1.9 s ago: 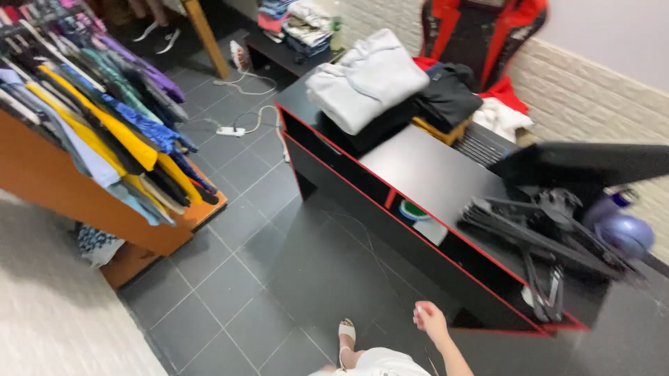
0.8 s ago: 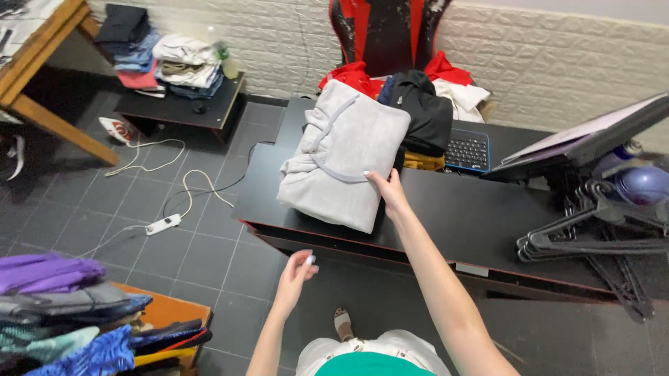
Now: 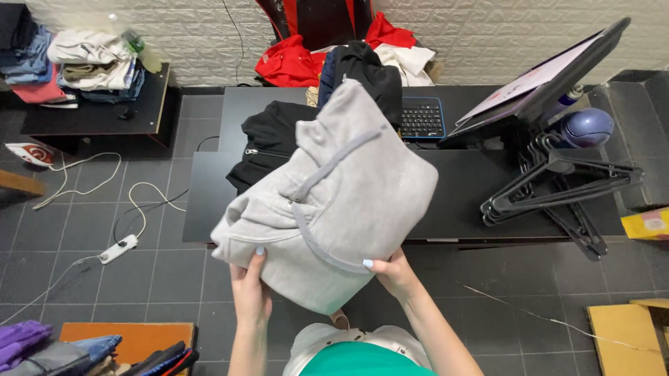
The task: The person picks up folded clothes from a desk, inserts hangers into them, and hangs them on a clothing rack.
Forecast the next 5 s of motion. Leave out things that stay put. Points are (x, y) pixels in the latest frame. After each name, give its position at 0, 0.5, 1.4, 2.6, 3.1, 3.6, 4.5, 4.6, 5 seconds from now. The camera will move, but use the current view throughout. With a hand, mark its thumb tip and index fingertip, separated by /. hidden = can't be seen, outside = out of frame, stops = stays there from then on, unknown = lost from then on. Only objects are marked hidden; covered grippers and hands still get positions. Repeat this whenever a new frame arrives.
light grey hoodie: (332, 204) (368, 266) (450, 363) (480, 369) (515, 353) (503, 364) (465, 364) (462, 360) (453, 350)
left hand: (263, 245)/(244, 232) (327, 275)/(306, 236) (395, 336)/(387, 332) (423, 365)/(417, 339) (452, 361)/(444, 358) outside/(484, 344) outside/(496, 374) outside/(486, 366) (454, 360)/(460, 345)
right hand: (361, 264)/(370, 223) (484, 303)/(492, 304) (558, 370)/(558, 371) outside (598, 358)/(591, 354) outside (504, 368)/(504, 363) (510, 360)/(508, 357) (505, 372)/(516, 342)

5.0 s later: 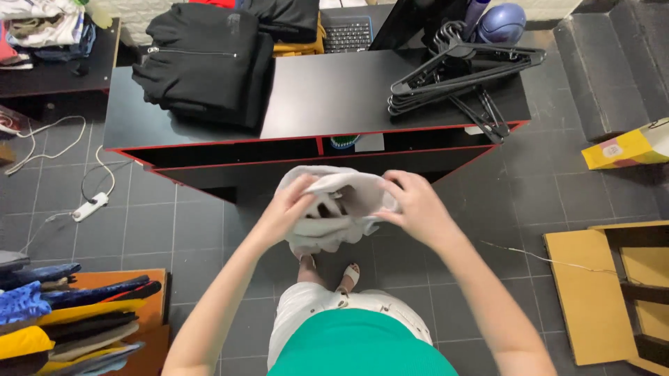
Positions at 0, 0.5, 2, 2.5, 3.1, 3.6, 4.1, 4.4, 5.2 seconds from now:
light grey hoodie: (332, 209) (338, 207) hidden (321, 169) (329, 129) (346, 141) (375, 152) (373, 161) (379, 169)
black plastic hanger: hidden hidden (452, 79) (453, 77) (429, 100) (424, 166) (399, 175) (427, 176) (416, 149)
left hand: (312, 198)/(322, 189) (292, 188)/(294, 186) unknown
right hand: (371, 217)/(384, 192) (372, 194)/(355, 190) (466, 58)/(462, 55) (484, 67)/(471, 57) (467, 105)/(452, 105) (459, 166)/(450, 165) (403, 176)/(400, 179) (412, 182)/(410, 187) (416, 157)/(425, 152)

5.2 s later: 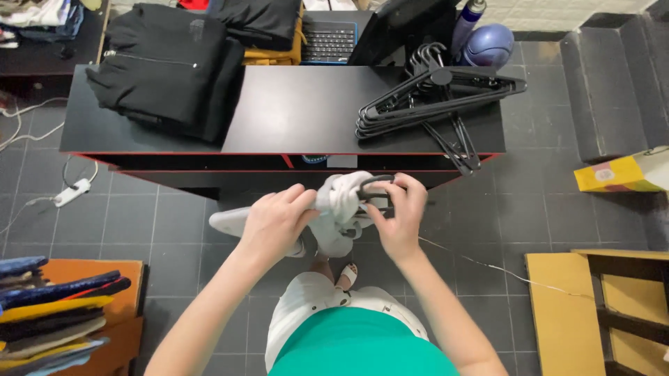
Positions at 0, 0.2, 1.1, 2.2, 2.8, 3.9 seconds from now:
light grey hoodie: (329, 212) (325, 208) (340, 208) (366, 206) (360, 206) (358, 204)
black plastic hanger: (371, 193) (367, 193) (345, 209) (351, 201) (348, 215) (346, 219)
left hand: (313, 212)/(311, 206) (301, 213)/(299, 207) (272, 235)/(271, 228) (299, 230)/(305, 211) (297, 250)/(304, 233) (300, 241)/(303, 237)
right hand: (371, 201)/(381, 196) (396, 219)/(406, 220) (411, 198)/(405, 190) (455, 212)/(457, 197) (447, 205)/(445, 183) (433, 194)/(425, 178)

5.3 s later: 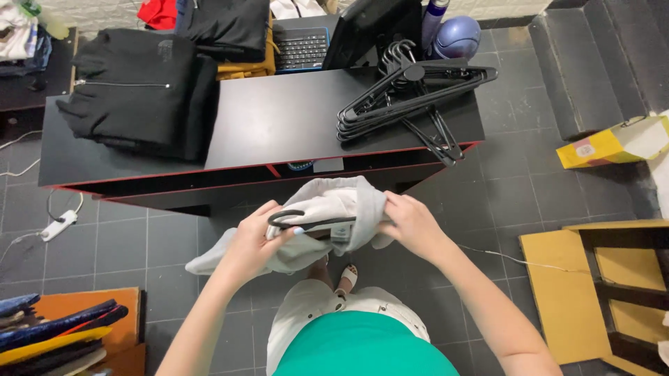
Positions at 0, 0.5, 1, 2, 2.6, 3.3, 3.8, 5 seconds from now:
light grey hoodie: (319, 221) (328, 210) (291, 205) (317, 227) (334, 243) (394, 235) (461, 331) outside
black plastic hanger: (308, 222) (306, 219) (315, 212) (322, 242) (356, 241) (411, 250) (486, 347) outside
left hand: (298, 230)/(291, 230) (313, 226)/(309, 219) (253, 211)/(257, 207) (291, 214)/(291, 196) (299, 226)/(292, 228) (341, 218)/(340, 213) (420, 250)/(431, 260) outside
right hand: (373, 225)/(384, 216) (310, 227)/(294, 206) (340, 200)/(327, 195) (340, 233)/(326, 232) (383, 227)/(368, 225) (435, 240)/(421, 233) (536, 371)/(521, 350) outside

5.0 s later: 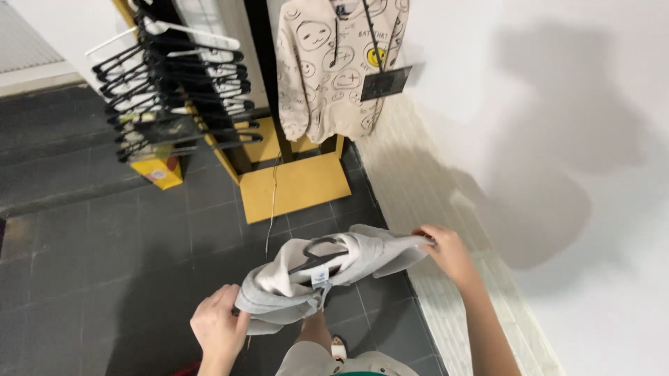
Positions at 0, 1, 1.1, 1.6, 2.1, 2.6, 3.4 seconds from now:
light grey hoodie: (319, 272) (311, 114) (312, 104) (330, 66) (348, 39) (349, 48) (351, 64)
black plastic hanger: (320, 259) (312, 112) (311, 100) (336, 60) (350, 25) (348, 39) (347, 35)
left hand: (248, 296)/(239, 299) (268, 131)/(267, 130) (267, 123)/(267, 123) (300, 59)/(291, 64) (315, 25)/(306, 31) (308, 45)/(302, 43) (299, 50)/(293, 50)
right hand: (421, 245)/(414, 239) (434, 100)/(428, 99) (434, 80)/(426, 80) (381, 56)/(379, 54) (398, 22)/(399, 20) (393, 34)/(403, 29) (406, 60)/(412, 48)

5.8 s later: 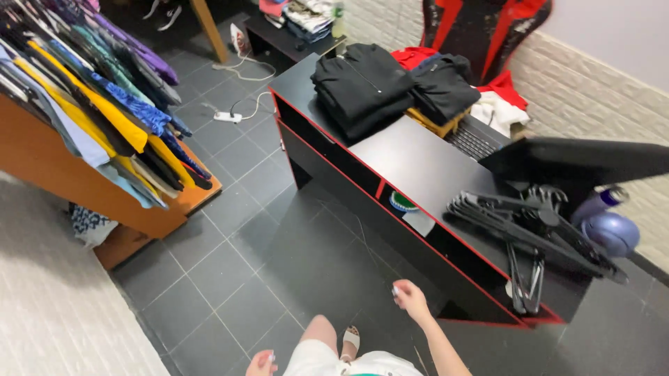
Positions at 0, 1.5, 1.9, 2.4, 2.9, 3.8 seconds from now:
black half-zip sweatshirt: (361, 81) (365, 91) (365, 136) (371, 140) (361, 170) (334, 151)
left hand: (273, 345)/(275, 340) (335, 74)/(340, 83) (341, 105)/(352, 99) (338, 106)/(337, 75) (331, 143)/(328, 116) (290, 134)/(290, 133)
right hand: (396, 287)/(393, 286) (351, 112)/(357, 114) (386, 150)/(405, 154) (397, 160)/(422, 160) (384, 168)/(406, 161) (382, 166)/(382, 166)

